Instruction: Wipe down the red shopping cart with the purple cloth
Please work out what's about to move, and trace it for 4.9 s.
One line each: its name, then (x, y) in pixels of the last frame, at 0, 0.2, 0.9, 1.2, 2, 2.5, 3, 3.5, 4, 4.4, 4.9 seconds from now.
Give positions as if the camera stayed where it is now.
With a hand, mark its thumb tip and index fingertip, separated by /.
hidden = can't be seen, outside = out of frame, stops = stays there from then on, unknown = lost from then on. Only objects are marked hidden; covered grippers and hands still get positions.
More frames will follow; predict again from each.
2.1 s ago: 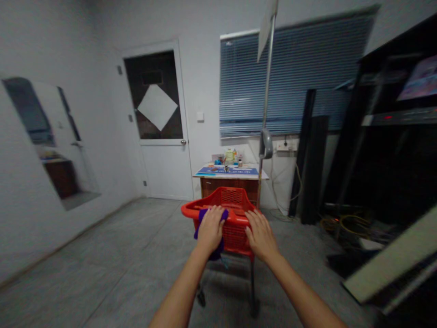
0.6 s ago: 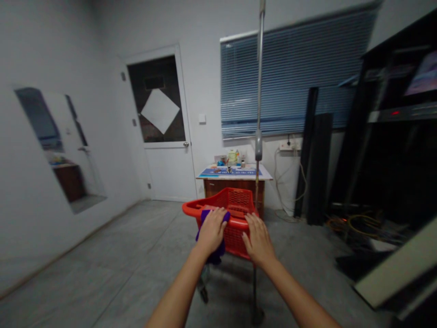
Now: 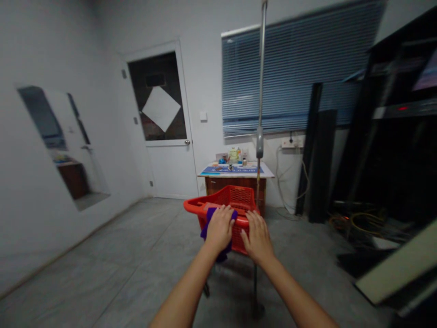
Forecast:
purple cloth: (218, 230) (215, 230) (215, 232) (215, 232) (208, 233) (205, 235) (206, 239) (199, 240) (193, 242) (195, 240) (197, 239)
left hand: (231, 220)/(234, 209) (225, 217)/(228, 208) (225, 222)/(228, 212) (223, 220)/(227, 211) (217, 220)/(221, 212) (214, 220)/(218, 212) (213, 219)/(217, 212) (205, 219)/(209, 211) (199, 216)/(203, 210) (201, 222)/(205, 214) (205, 224)/(209, 216)
right hand: (243, 230)/(246, 213) (243, 230)/(245, 213) (231, 233)/(237, 213) (240, 230)/(242, 212) (226, 232)/(230, 213) (221, 236)/(227, 214) (226, 236)/(229, 217) (217, 236)/(219, 217) (210, 236)/(212, 217) (212, 238)/(214, 219) (220, 225)/(223, 212)

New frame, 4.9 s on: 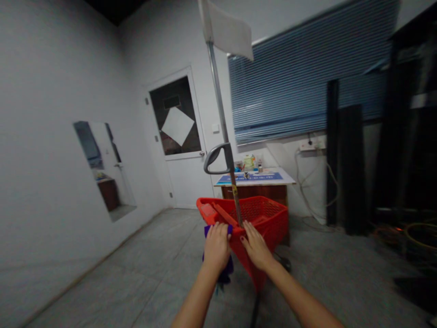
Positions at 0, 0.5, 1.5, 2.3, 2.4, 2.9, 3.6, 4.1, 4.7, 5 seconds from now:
red shopping cart: (250, 229) (252, 230) (252, 237) (255, 239) (255, 239) (256, 242) (256, 243) (256, 242) (255, 244) (255, 246)
purple cloth: (218, 250) (206, 250) (197, 247) (203, 235) (202, 235) (199, 233) (198, 226) (197, 218) (195, 211) (196, 212)
left hand: (226, 234)/(228, 226) (224, 239)/(227, 226) (208, 239)/(213, 226) (206, 228)/(206, 212) (209, 224)/(206, 210) (208, 225)/(211, 210) (209, 222)/(218, 210) (207, 216)/(218, 206) (205, 208)/(214, 197) (206, 210)/(214, 199)
right hand: (241, 236)/(242, 222) (234, 239)/(232, 226) (224, 247)/(225, 230) (220, 249)/(222, 228) (220, 250)/(221, 229) (220, 249)/(220, 230) (218, 256)/(219, 231) (217, 259)/(218, 233) (215, 251)/(215, 225) (212, 251)/(213, 225)

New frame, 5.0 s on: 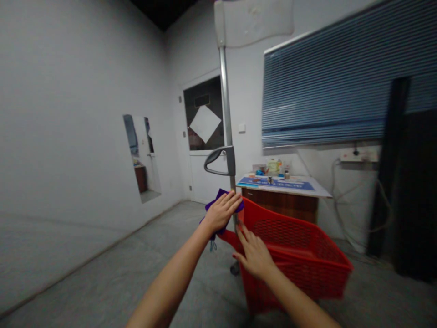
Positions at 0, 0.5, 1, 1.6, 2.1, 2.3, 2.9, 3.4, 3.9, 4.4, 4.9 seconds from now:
red shopping cart: (283, 258) (281, 255) (281, 254) (281, 248) stops
purple cloth: (222, 210) (221, 206) (222, 205) (220, 200) (222, 196) (223, 202) (222, 199) (222, 205) (221, 207) (216, 217) (214, 225)
left hand: (232, 210)/(242, 200) (231, 207)/(241, 197) (233, 209)/(243, 201) (232, 205)/(242, 198) (231, 200)/(242, 193) (232, 206)/(243, 199) (230, 201)/(241, 194) (229, 210)/(241, 203) (231, 214)/(241, 206) (232, 223)/(242, 215) (234, 230)/(243, 222)
right hand: (234, 251)/(237, 225) (230, 250)/(231, 223) (233, 247)/(229, 223) (239, 242)/(229, 221) (239, 243)/(229, 222) (242, 246)/(231, 225) (241, 245)/(230, 225) (242, 251)/(232, 231) (242, 254)/(232, 233) (245, 260)/(235, 235) (248, 260)/(244, 234)

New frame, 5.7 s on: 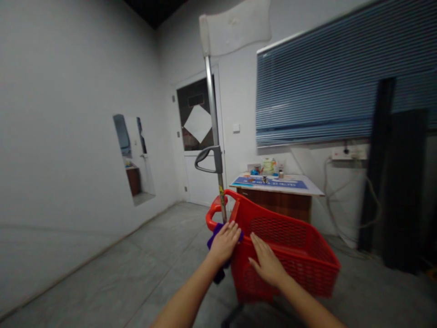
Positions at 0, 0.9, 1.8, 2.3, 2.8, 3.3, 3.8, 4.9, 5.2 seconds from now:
red shopping cart: (274, 251) (270, 254) (267, 253) (265, 256) (264, 257) (264, 258) (263, 257) (264, 255) (262, 253)
purple cloth: (221, 244) (221, 259) (224, 259) (223, 260) (226, 267) (226, 266) (223, 258) (227, 254) (219, 250)
left hand: (238, 239)/(242, 229) (223, 250)/(215, 238) (227, 253)/(219, 240) (227, 252)/(219, 240) (229, 258)/(221, 245) (228, 256)/(222, 243) (226, 248)/(220, 234) (232, 252)/(242, 240) (225, 249)/(235, 234)
right hand: (250, 257)/(250, 235) (249, 275)/(238, 245) (254, 272)/(236, 261) (247, 280)/(232, 258) (245, 282)/(232, 257) (245, 284)/(232, 257) (247, 282)/(232, 257) (266, 280)/(244, 264) (271, 285)/(248, 268)

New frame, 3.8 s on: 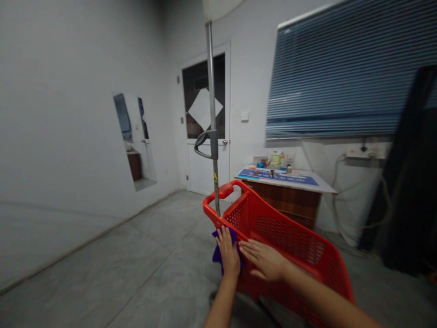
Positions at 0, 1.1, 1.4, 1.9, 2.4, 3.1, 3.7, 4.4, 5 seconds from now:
red shopping cart: (271, 252) (272, 251) (270, 248) (268, 247) (266, 244) stops
purple cloth: (227, 250) (232, 247) (224, 242) (230, 243) (231, 257) (234, 257) (241, 264) (246, 263) (247, 264)
left hand: (231, 240)/(225, 226) (238, 245)/(248, 233) (230, 241)/(241, 227) (234, 243)/(244, 230) (239, 249)/(233, 236) (237, 249)/(230, 235) (248, 258)/(244, 241) (252, 260)/(248, 244) (252, 258)/(245, 244)
right hand: (253, 276)/(238, 250) (273, 275)/(251, 258) (278, 281)/(255, 263) (283, 286)/(255, 262) (273, 283)/(248, 260) (277, 282)/(254, 265) (288, 276)/(271, 270) (297, 281)/(274, 271) (313, 299)/(283, 276)

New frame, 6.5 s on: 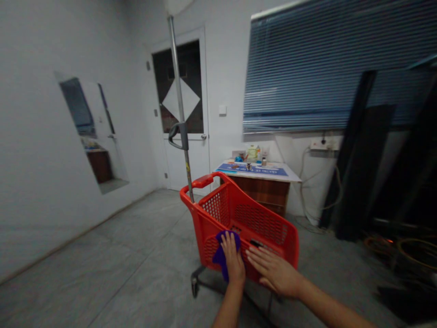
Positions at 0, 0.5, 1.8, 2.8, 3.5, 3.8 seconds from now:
purple cloth: (227, 251) (227, 246) (236, 244) (243, 255) (233, 248) (233, 248)
left hand: (235, 250)/(232, 234) (234, 246)/(240, 230) (243, 250)/(252, 238) (246, 255)/(254, 242) (242, 249)/(249, 237) (240, 247)/(248, 236)
right hand: (261, 282)/(246, 258) (260, 278)/(246, 256) (279, 278)/(269, 256) (268, 274)/(261, 255) (264, 271)/(257, 253) (264, 271)/(256, 253)

